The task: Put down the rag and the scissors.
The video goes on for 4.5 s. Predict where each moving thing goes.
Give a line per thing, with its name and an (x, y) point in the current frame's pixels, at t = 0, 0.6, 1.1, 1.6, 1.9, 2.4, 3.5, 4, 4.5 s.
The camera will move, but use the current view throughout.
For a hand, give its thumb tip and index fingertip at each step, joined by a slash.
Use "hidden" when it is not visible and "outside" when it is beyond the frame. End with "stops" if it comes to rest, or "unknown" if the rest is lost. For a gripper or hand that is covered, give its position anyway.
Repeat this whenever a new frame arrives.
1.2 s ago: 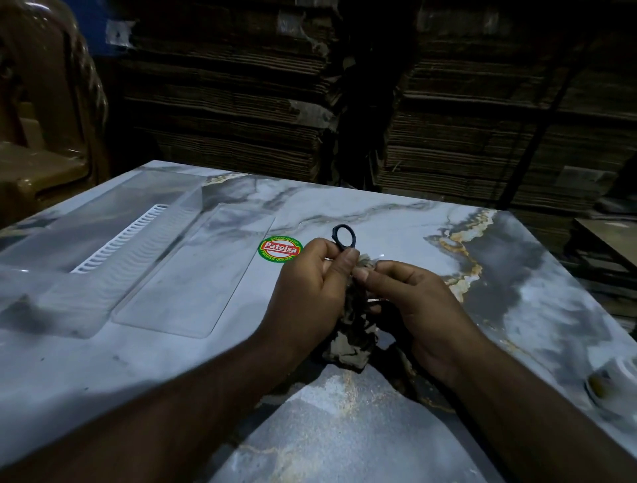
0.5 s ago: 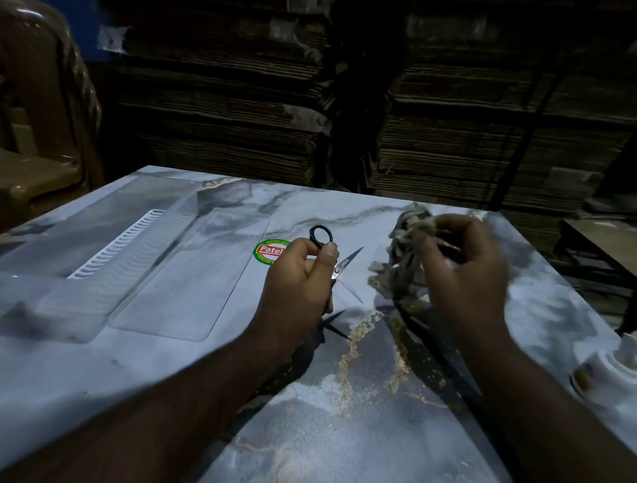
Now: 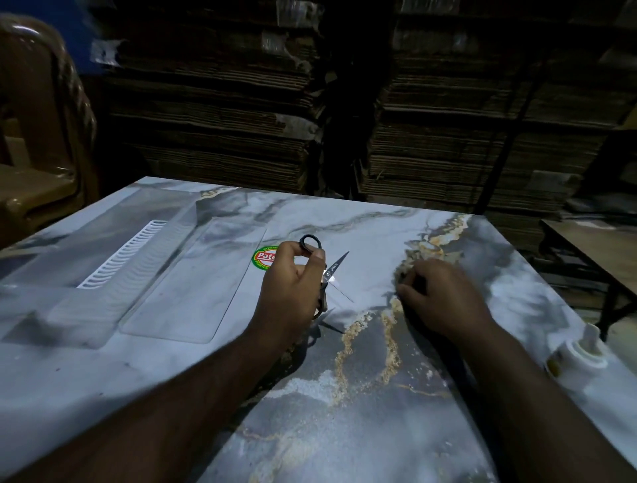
small black-handled scissors: (322, 277) (317, 265) (341, 278) (354, 276) (349, 280) (247, 236) (120, 252) stops
left hand: (317, 249)/(316, 257) (312, 246)/(305, 249) (329, 258)/(325, 259) (341, 287)/(357, 292) (341, 293)/(358, 298) (240, 240)/(245, 235) (117, 256)/(118, 261) (137, 242)/(112, 243) (108, 242)/(90, 223)
right hand: (396, 285)/(412, 294) (346, 295)/(349, 318) (346, 299)/(338, 306) (367, 289)/(360, 290) (358, 291)/(352, 292) (336, 299)/(330, 302) (308, 340)/(303, 343) (287, 342)/(284, 338) (194, 324)/(206, 332)

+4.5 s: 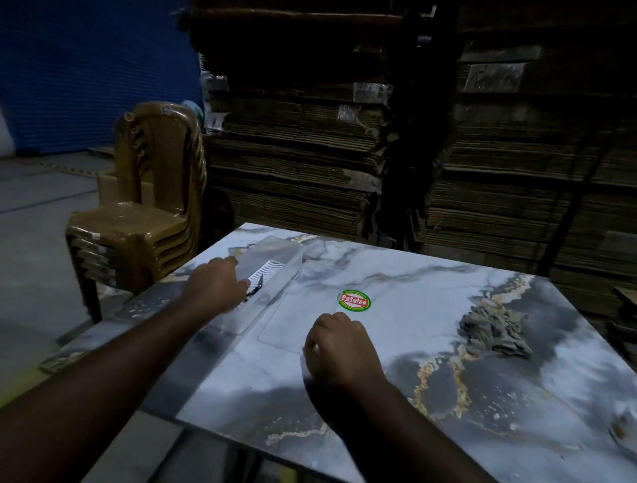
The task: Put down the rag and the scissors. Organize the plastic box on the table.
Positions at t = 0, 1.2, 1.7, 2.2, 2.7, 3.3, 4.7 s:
clear plastic lid: (304, 304) (259, 275) (255, 281) (253, 281) (248, 282) (250, 283) (255, 277)
clear plastic box: (254, 284) (241, 295) (243, 294) (242, 295) (241, 295) (244, 294) (248, 289)
left hand: (250, 280)/(235, 265) (213, 239)/(217, 264) (206, 263)/(214, 271) (211, 269)/(215, 269) (204, 278)/(206, 282) (199, 293)/(204, 290) (255, 272)/(253, 258)
right hand: (311, 348)/(317, 355) (277, 270)/(278, 269) (275, 266)/(286, 263) (257, 267)/(275, 276) (232, 285)/(284, 269) (231, 296)/(280, 275) (247, 283)/(273, 263)

